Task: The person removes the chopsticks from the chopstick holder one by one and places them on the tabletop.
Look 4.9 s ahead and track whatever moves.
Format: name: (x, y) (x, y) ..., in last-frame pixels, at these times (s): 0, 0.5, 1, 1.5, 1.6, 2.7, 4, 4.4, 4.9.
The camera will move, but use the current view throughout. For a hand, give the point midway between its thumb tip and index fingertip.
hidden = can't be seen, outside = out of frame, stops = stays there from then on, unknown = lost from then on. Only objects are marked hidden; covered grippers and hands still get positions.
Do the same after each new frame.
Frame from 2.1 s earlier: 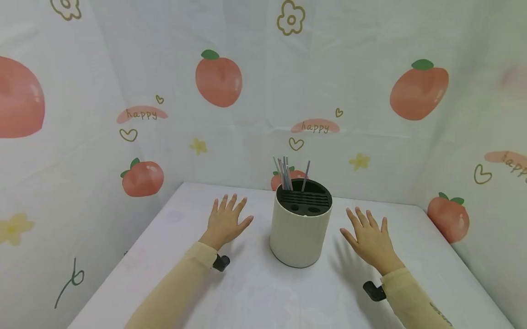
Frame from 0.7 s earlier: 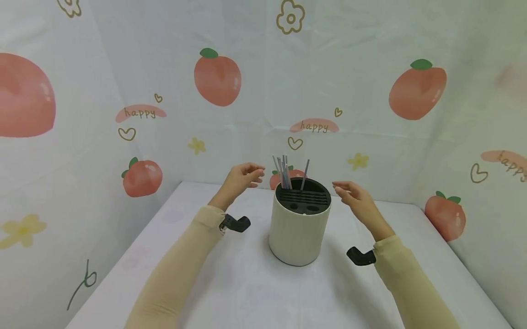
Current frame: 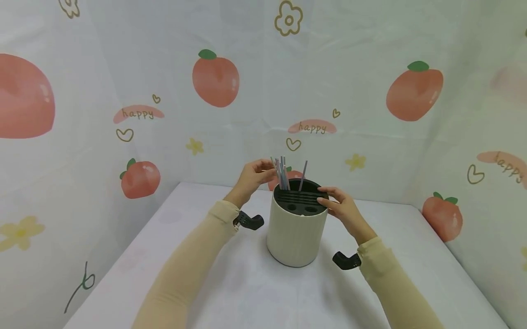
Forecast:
green chopstick: (276, 171) (276, 171) (277, 169) (264, 135) (256, 131) (236, 246) (239, 254) stops
left hand: (274, 169) (276, 174) (276, 167) (257, 113) (248, 106) (238, 219) (244, 215) (258, 169) (275, 171)

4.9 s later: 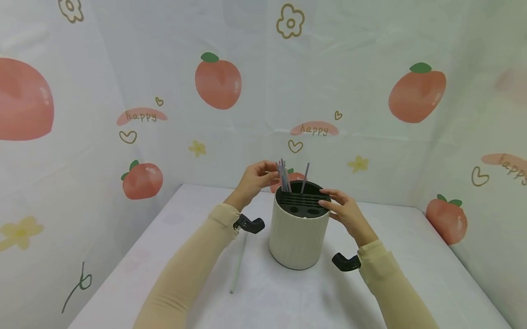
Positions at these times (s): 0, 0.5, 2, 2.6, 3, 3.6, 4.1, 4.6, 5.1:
blue chopstick: (282, 175) (281, 176) (233, 230) (234, 253) stops
left hand: (277, 172) (278, 176) (234, 194) (238, 229) (239, 231) (239, 232) (245, 189) (275, 176) (281, 182)

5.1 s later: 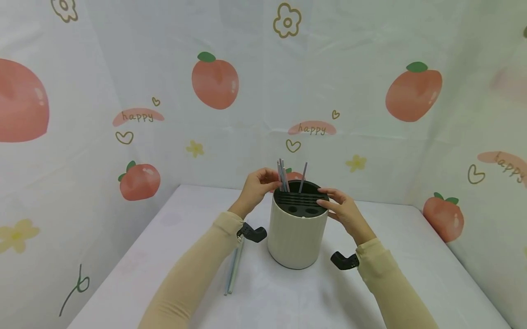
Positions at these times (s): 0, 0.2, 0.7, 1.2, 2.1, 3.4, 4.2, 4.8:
pink chopstick: (280, 175) (280, 175) (267, 144) (241, 182) (226, 250) stops
left hand: (279, 181) (278, 179) (262, 136) (237, 160) (230, 232) (232, 225) (270, 174) (276, 179)

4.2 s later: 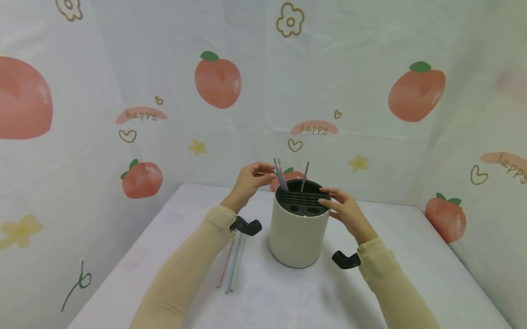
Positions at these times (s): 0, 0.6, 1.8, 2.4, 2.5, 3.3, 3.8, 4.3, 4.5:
purple chopstick: (279, 173) (279, 173) (227, 199) (221, 248) (221, 250) stops
left hand: (272, 173) (278, 178) (222, 175) (226, 226) (226, 228) (228, 233) (228, 232) (245, 187) (258, 176)

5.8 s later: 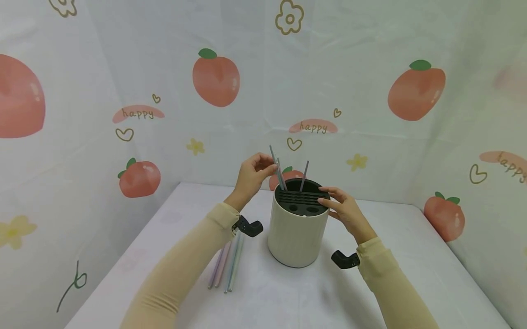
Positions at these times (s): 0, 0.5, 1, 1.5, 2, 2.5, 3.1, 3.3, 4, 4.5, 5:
blue chopstick: (278, 167) (239, 143) (211, 228) (214, 252) (215, 255) (215, 256) (216, 260) stops
pink chopstick: hidden (278, 178) (278, 178) (278, 178) (278, 178) (278, 178) (278, 178) (278, 178) (279, 179) (275, 168) (232, 159)
left hand: (274, 165) (228, 121) (215, 196) (219, 229) (221, 233) (221, 234) (222, 227) (228, 211) (278, 181) (271, 163) (224, 131)

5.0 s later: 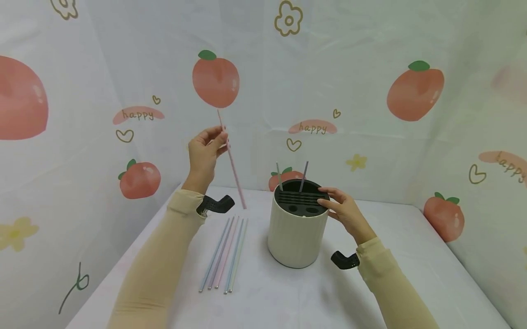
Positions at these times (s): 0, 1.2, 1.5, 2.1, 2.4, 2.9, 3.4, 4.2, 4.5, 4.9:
pink chopstick: (231, 159) (207, 254) (208, 255) (207, 259) stops
green chopstick: (280, 176) (280, 176) (280, 176) (280, 176) (280, 176) (280, 176) (277, 171) (207, 220) (203, 242) (202, 252)
left hand: (224, 131) (214, 231) (215, 233) (216, 229) (226, 201) (271, 177) (276, 170) (211, 192) (208, 219) (209, 230)

